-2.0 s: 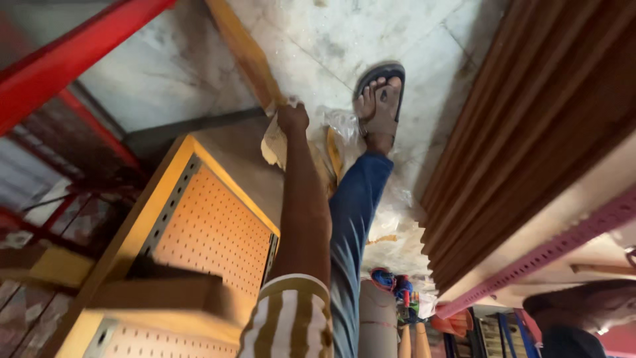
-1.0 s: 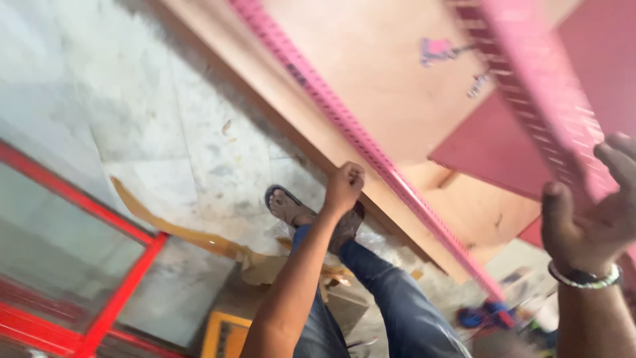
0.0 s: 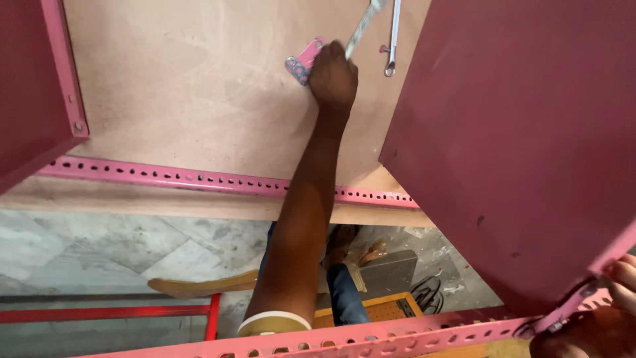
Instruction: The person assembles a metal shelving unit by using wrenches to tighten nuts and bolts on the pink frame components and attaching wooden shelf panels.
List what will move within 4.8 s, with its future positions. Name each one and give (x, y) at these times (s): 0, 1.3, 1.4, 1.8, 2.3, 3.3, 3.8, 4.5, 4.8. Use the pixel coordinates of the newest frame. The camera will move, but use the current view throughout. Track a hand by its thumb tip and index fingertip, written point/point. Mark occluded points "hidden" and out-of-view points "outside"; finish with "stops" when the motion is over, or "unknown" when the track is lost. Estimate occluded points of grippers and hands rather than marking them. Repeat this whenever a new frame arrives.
open-ended steel wrench: (358, 33) (294, 116) (299, 136) (280, 77) (301, 124) (346, 220) (342, 243) (274, 205) (274, 208)
long chrome ring spanner: (395, 30) (395, 30) (395, 30) (288, 54) (346, 182) (381, 205) (397, 223) (455, 171) (436, 183)
left hand: (351, 66)/(340, 59) (315, 154)/(316, 155) (320, 158)/(319, 159) (305, 114)/(297, 118) (358, 260)/(357, 256) (341, 259)/(337, 248) (379, 346)/(387, 335) outside outside
right hand: (586, 305)/(607, 271) outside/(486, 354) outside (397, 298)/(395, 294) (368, 234)/(365, 231) (383, 260)/(382, 260) (415, 320)/(407, 319) outside outside

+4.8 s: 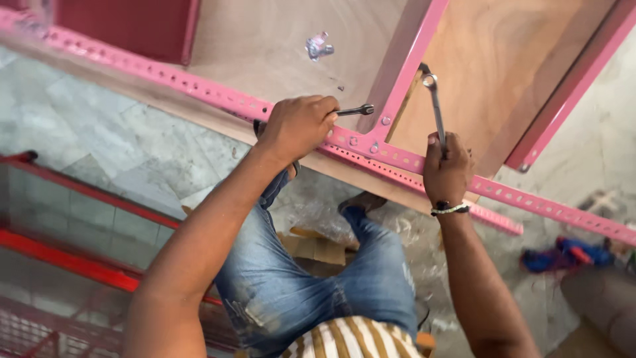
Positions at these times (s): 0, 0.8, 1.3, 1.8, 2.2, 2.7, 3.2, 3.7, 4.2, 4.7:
open-ended steel wrench: (340, 113) (388, 147) (405, 140) (397, 165) (400, 177) (409, 185) (410, 183) (413, 181) (408, 175) (408, 177)
long chrome ring spanner: (439, 121) (528, 142) (577, 129) (545, 132) (508, 174) (504, 182) (503, 179) (511, 172) (522, 167) (521, 165)
left hand: (336, 117)/(335, 114) (385, 146)/(378, 148) (403, 141)/(395, 141) (392, 160)/(391, 161) (386, 171)/(382, 172) (391, 174)/(388, 178) (395, 173)/(391, 175) (398, 168)/(395, 171) (401, 164)/(395, 166) (403, 164)/(395, 166)
right hand: (436, 137)/(435, 142) (478, 171)/(479, 171) (486, 159)/(487, 164) (491, 181)/(486, 182) (473, 206)/(466, 209) (477, 207)/(468, 212) (472, 204)/(465, 210) (476, 198)/(468, 203) (474, 197)/(465, 202) (470, 195)/(462, 200)

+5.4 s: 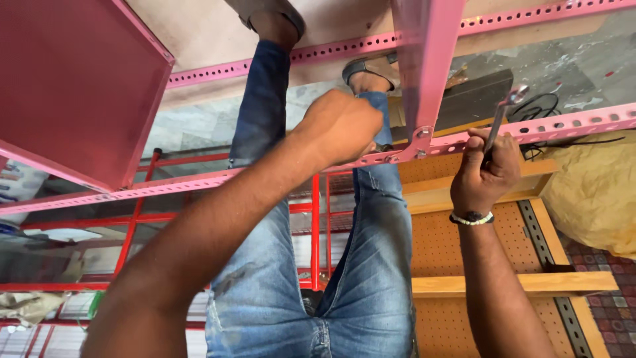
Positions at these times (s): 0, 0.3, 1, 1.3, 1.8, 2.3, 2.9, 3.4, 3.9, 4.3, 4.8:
open-ended steel wrench: (378, 147) (377, 149) hidden hidden hidden (301, 109) (309, 106) (304, 111) (305, 108) (306, 106) (308, 102)
long chrome ring spanner: (493, 134) (510, 142) (543, 139) (543, 130) (507, 125) (415, 178) (423, 164) (428, 163) (441, 146) (406, 162) (456, 196)
left hand: (365, 140)/(357, 133) (362, 141)/(360, 137) (365, 139)/(366, 145) (378, 143)/(373, 150) (390, 152)/(385, 148) (382, 134)/(378, 134) (383, 134)/(366, 135) (383, 136)/(369, 135) (384, 133)/(368, 136) (384, 132)/(367, 135) (387, 129)/(369, 130)
right hand: (475, 130)/(473, 132) (493, 137)/(487, 135) (511, 123)/(504, 136) (504, 116)/(496, 122) (492, 113)/(487, 113) (420, 195)/(403, 191) (427, 171)/(425, 172) (430, 167)/(435, 171) (447, 146)/(462, 141) (412, 169)/(407, 176) (438, 196)/(425, 187)

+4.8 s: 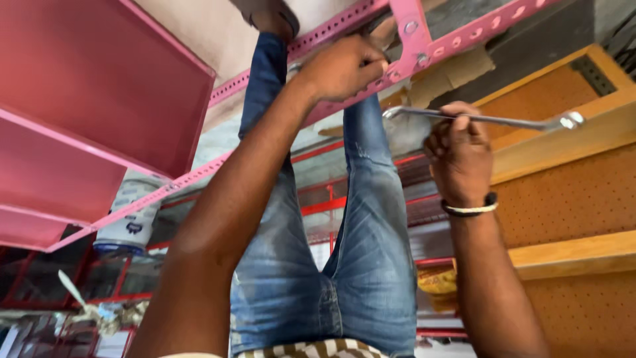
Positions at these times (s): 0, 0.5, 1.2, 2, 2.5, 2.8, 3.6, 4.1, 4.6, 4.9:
open-ended steel wrench: (295, 69) (292, 68) (294, 68) hidden hidden (351, 84) (361, 80) (367, 78) (352, 74) (353, 71)
long chrome ring spanner: (477, 118) (411, 123) (459, 82) (372, 128) (341, 126) (336, 125) (401, 56) (429, 130) (466, 79) (457, 35)
left hand: (380, 71)/(364, 80) (376, 74)/(376, 78) (376, 74)/(365, 80) (382, 71)/(371, 80) (379, 60)/(366, 80) (378, 53)/(381, 74) (376, 92)/(388, 84) (374, 101)/(384, 78) (375, 100)/(378, 79) (376, 92)/(377, 79)
right hand: (455, 123)/(439, 120) (424, 141)/(419, 125) (447, 79)/(452, 77) (380, 126)/(362, 137) (307, 133)/(298, 135) (287, 145)/(289, 139) (407, 25)/(385, 31) (453, 141)/(442, 143) (489, 80)/(501, 64) (475, 18)/(477, 27)

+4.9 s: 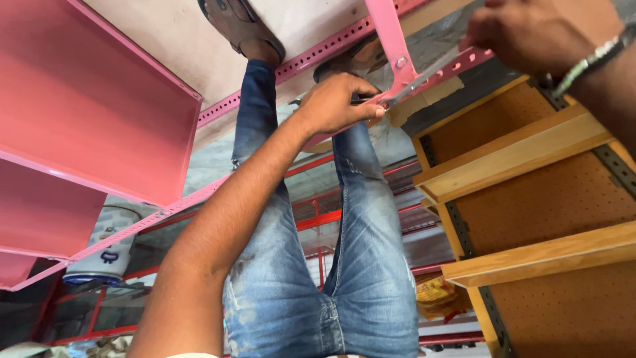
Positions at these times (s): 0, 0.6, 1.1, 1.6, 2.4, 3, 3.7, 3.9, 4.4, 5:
open-ended steel wrench: (356, 98) (300, 97) hidden hidden hidden (355, 96) (357, 97) (357, 98) hidden hidden
long chrome ring spanner: (452, 55) (384, 150) (377, 163) (463, 76) (362, 141) (435, 134) (466, 95) (467, 85) (375, 153) (349, 154)
left hand: (381, 116)/(379, 102) (388, 98)/(382, 101) (380, 81)/(357, 107) (384, 97)/(371, 111) (376, 83)/(355, 106) (387, 106)/(379, 97) (379, 103)/(383, 97) (380, 110)/(382, 99) (380, 96)/(369, 109) (376, 97)/(362, 111)
right hand: (468, 38)/(471, 45) (384, 160)/(375, 173) (385, 182)/(374, 187) (481, 72)/(504, 61) (355, 157)/(348, 173) (453, 150)/(451, 167) (480, 93)/(510, 96) (480, 83)/(510, 77) (374, 165)/(363, 187) (336, 164)/(315, 182)

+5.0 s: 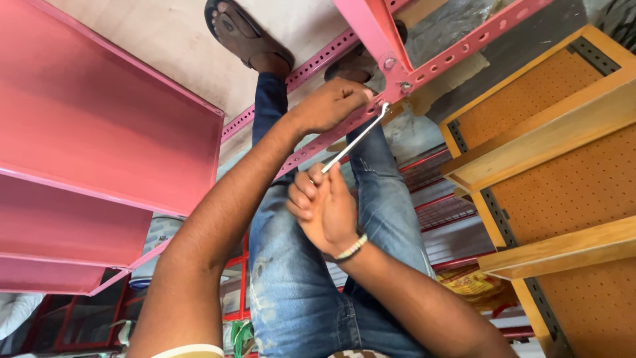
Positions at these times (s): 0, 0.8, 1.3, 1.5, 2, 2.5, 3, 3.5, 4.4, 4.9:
open-ended steel wrench: hidden (350, 97) (352, 98) (352, 97) (351, 94) (353, 102) (355, 109) (345, 101) (332, 103) (337, 106)
long chrome ring spanner: (347, 149) (404, 146) (460, 70) (456, 77) (446, 93) (361, 144) (340, 129) (451, 21) (452, 67) (364, 148)
left hand: (369, 92)/(359, 107) (379, 96)/(373, 107) (378, 106)/(378, 97) (377, 108)/(379, 96) (378, 97)/(379, 96) (374, 88)/(368, 108) (376, 77)/(382, 102) (393, 115)/(386, 105) (382, 100)/(370, 95) (371, 104)/(375, 103)
right hand: (336, 160)/(317, 179) (411, 159)/(413, 178) (484, 71)/(515, 60) unknown

